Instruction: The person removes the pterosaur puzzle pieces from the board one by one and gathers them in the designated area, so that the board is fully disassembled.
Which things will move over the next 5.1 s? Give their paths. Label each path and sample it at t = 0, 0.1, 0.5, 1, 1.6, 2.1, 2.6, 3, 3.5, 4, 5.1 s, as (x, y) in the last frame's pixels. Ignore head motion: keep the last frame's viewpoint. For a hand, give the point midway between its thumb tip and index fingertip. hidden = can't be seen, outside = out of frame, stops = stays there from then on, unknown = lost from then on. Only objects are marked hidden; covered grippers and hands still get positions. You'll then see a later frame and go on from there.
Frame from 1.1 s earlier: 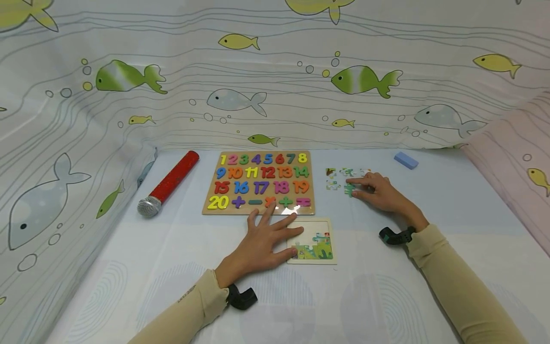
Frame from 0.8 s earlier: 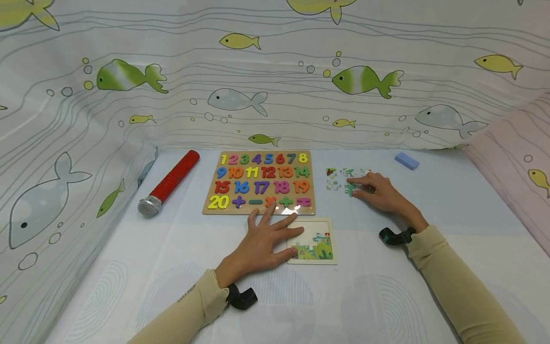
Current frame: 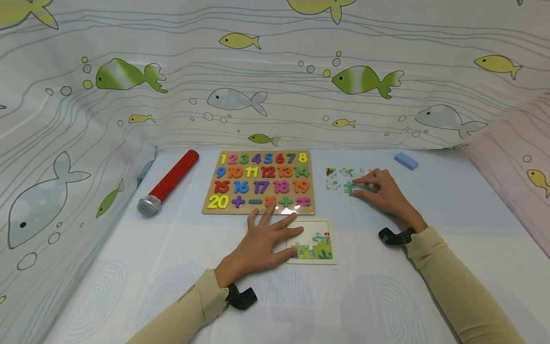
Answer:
right hand: (351, 189) (351, 190) (350, 189) (350, 188) (350, 187) (352, 180) (335, 208) (323, 232) (318, 239) stops

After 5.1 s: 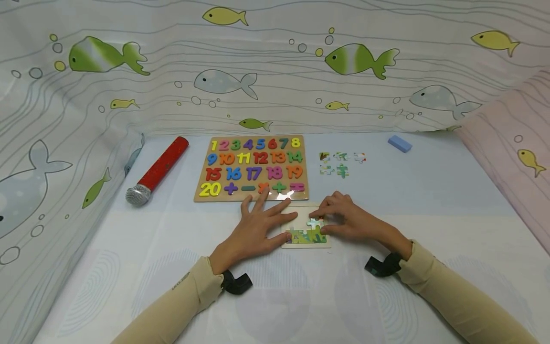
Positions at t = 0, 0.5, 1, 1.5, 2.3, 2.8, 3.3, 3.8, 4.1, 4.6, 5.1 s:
blue-green puzzle piece with red spot: (316, 223) (316, 223) (315, 223) (315, 221) (335, 199) (348, 189) (357, 183) (361, 179) (360, 176) stops
right hand: (311, 227) (310, 227) (309, 224) (312, 221) (332, 201) (346, 189) (357, 183) (362, 181) (361, 177) stops

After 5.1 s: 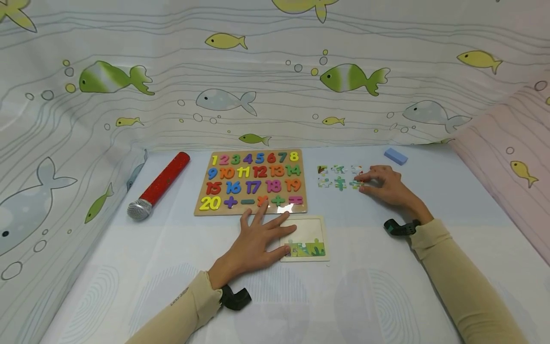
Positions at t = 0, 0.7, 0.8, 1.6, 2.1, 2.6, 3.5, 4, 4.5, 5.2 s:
right hand: (356, 186) (355, 185) (355, 185) (358, 178) (359, 172) (331, 188) (291, 239) (288, 243) stops

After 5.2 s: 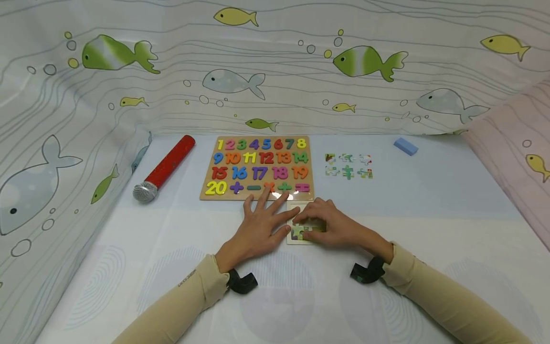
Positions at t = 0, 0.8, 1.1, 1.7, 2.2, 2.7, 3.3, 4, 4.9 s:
green corner puzzle piece with dark patch: (297, 232) (297, 232) (298, 232) (298, 232) (309, 217) (327, 196) (331, 195) (331, 193) (332, 188)
right hand: (293, 232) (291, 235) (290, 236) (290, 235) (303, 217) (321, 199) (324, 197) (325, 195) (325, 189)

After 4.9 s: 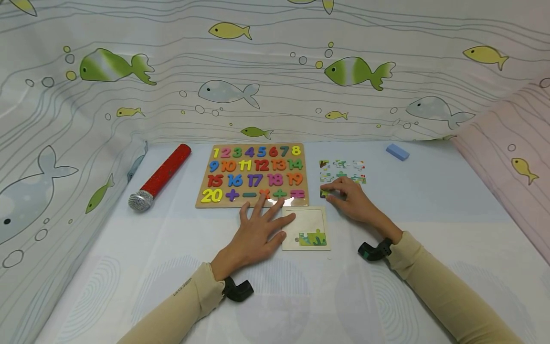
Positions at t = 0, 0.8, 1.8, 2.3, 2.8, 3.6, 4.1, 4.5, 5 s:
right hand: (320, 194) (320, 194) (318, 199) (304, 228) (303, 240) (301, 238) (302, 239) (301, 239) (298, 243)

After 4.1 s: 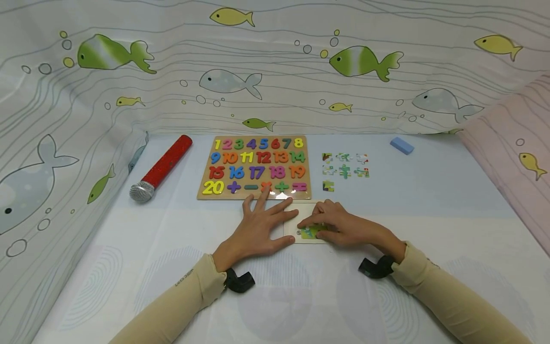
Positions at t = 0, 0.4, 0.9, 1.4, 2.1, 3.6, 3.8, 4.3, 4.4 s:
green and light blue edge puzzle piece: (308, 233) (308, 233) (308, 233) (307, 232) (307, 233) (312, 221) (316, 217) (326, 205) (328, 203)
right hand: (304, 233) (303, 233) (299, 237) (299, 236) (300, 237) (307, 223) (309, 219) (320, 206) (322, 204)

